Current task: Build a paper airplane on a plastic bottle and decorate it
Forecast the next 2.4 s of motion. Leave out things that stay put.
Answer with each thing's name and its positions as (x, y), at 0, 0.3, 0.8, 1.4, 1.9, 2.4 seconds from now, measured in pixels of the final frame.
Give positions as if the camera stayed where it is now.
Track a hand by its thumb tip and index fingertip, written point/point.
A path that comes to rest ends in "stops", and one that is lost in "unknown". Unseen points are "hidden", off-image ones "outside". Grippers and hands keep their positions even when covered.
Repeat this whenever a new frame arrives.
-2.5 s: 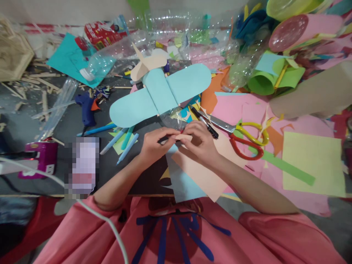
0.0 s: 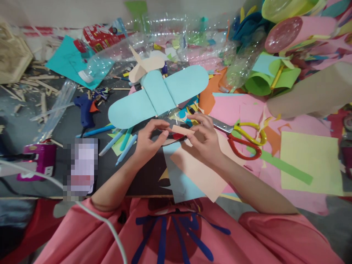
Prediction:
peach paper strip: (180, 131) (179, 131) (177, 137) (180, 138) (177, 130) (172, 130)
left hand: (166, 131)/(168, 127) (170, 134)/(172, 133) (171, 134)/(178, 140) (174, 136)/(177, 139) (169, 131)/(175, 130) (162, 131)/(172, 126)
right hand: (187, 132)/(189, 137) (186, 132)/(188, 137) (184, 135)/(183, 139) (183, 142)/(177, 136) (199, 132)/(193, 126) unknown

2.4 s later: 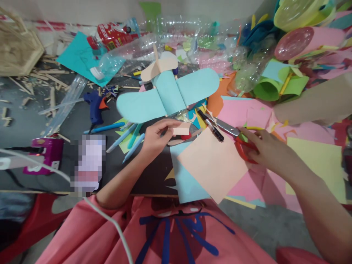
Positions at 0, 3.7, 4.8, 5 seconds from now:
peach paper strip: (181, 130) (186, 140) stops
left hand: (171, 130)/(181, 126) (184, 141)/(192, 136) stops

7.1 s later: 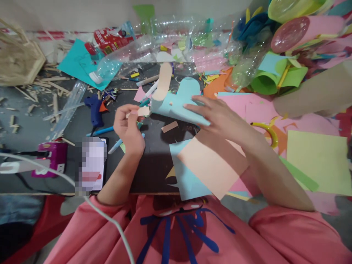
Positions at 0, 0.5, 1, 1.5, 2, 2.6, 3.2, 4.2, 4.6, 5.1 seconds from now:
blue paper and bottle airplane: (179, 107) (183, 111) (184, 114) (184, 114) (184, 114) (184, 114) (184, 114) (186, 110) stops
peach paper strip: (142, 111) (176, 126) (182, 136) (182, 134) (193, 120) (201, 113) (207, 108) (216, 95) stops
dark blue glue gun: (94, 106) (94, 106) (94, 106) (94, 106) (96, 104) (98, 102) (102, 93) (158, 116) stops
left hand: (134, 108)/(138, 110) (166, 126)/(175, 126) (180, 134)/(179, 129) (180, 132)/(178, 128) (114, 97)/(103, 94) (105, 114)/(94, 110) (119, 98)/(111, 101) (165, 122)/(161, 130) (165, 123)/(161, 128) (163, 122)/(158, 132)
right hand: (197, 120)/(184, 109) (204, 125)/(185, 123) (183, 140)/(182, 132) (186, 137)/(183, 134) (197, 123)/(196, 120) (204, 117)/(204, 109) (213, 119)/(200, 121) (197, 121)/(199, 107) stops

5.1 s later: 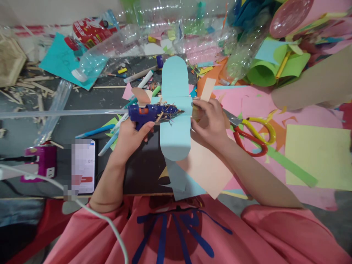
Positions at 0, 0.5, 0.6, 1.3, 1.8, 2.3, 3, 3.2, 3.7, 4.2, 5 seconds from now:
peach paper strip: (208, 89) (207, 90) (207, 89) (207, 90) (207, 90) (206, 90) (208, 90) (208, 89) (206, 89) (205, 90) (189, 100)
dark blue glue gun: (145, 114) (139, 112) (137, 112) (129, 110) (127, 113) (72, 104) (86, 101) (88, 105) stops
left hand: (152, 122)/(148, 131) (146, 120)/(141, 130) (144, 119)/(141, 130) (137, 120)/(133, 130) (136, 122)/(129, 132) (95, 108)/(92, 111) (91, 111)/(91, 111) (100, 104)/(100, 99) (154, 123)/(164, 117) (160, 121)/(165, 118) (159, 121)/(165, 117)
right hand: (190, 119)/(190, 104) (190, 119)/(190, 104) (190, 119)/(190, 104) (189, 119)/(189, 104) (190, 119)/(189, 104) (189, 119)/(189, 104) (190, 119)/(189, 104) (190, 119)/(190, 104) (196, 115)/(190, 104) (204, 109)/(192, 111) (189, 96)/(190, 102)

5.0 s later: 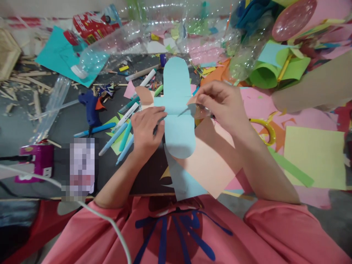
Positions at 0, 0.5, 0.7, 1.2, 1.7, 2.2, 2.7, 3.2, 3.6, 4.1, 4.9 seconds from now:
peach paper strip: (194, 100) (178, 107) (178, 111) stops
left hand: (162, 120)/(167, 117) (163, 121)/(168, 110) (163, 121)/(170, 112) (166, 123)/(172, 113) (167, 124)/(173, 113) (168, 124)/(172, 112) (176, 131)/(177, 111) (175, 128)/(177, 111) (175, 127)/(176, 110) (174, 127)/(176, 111) (174, 131)/(172, 104)
right hand: (193, 95)/(194, 102) (185, 107)/(183, 109) (184, 110)/(183, 112) (184, 109)/(183, 112) (187, 109)/(184, 111) (190, 103)/(186, 102) (181, 111)/(182, 92) (181, 110)/(182, 92) (183, 111)/(182, 90) (184, 111)/(182, 90) (181, 111)/(182, 88)

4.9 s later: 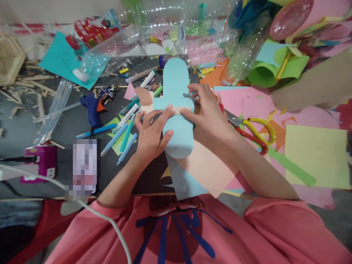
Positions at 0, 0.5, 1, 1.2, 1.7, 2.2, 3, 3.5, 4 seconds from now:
blue paper and bottle airplane: (176, 106) (176, 106) (176, 107) (177, 95) (188, 82) (174, 103) (175, 110) (174, 108) (174, 108)
peach paper strip: (179, 111) (179, 112) (179, 111) (182, 100) (192, 91) (181, 114) hidden hidden hidden
light blue pen: (128, 148) (128, 148) (128, 148) (128, 148) (127, 149) (156, 143) (215, 126) (206, 129) (213, 135)
left hand: (174, 131)/(171, 105) (175, 134)/(173, 104) (165, 130)/(167, 108) (141, 126)/(150, 108) (122, 138)/(121, 142) (159, 143)/(154, 141) (174, 141)/(177, 132) (170, 129)/(174, 126) (119, 131)/(132, 134)
right hand: (180, 111)/(181, 89) (182, 112)/(181, 91) (195, 121)/(188, 101) (201, 110)/(197, 88) (207, 101)/(207, 77) (201, 106)/(193, 88) (203, 121)/(190, 125) (196, 126)/(185, 125) (209, 132)/(186, 125)

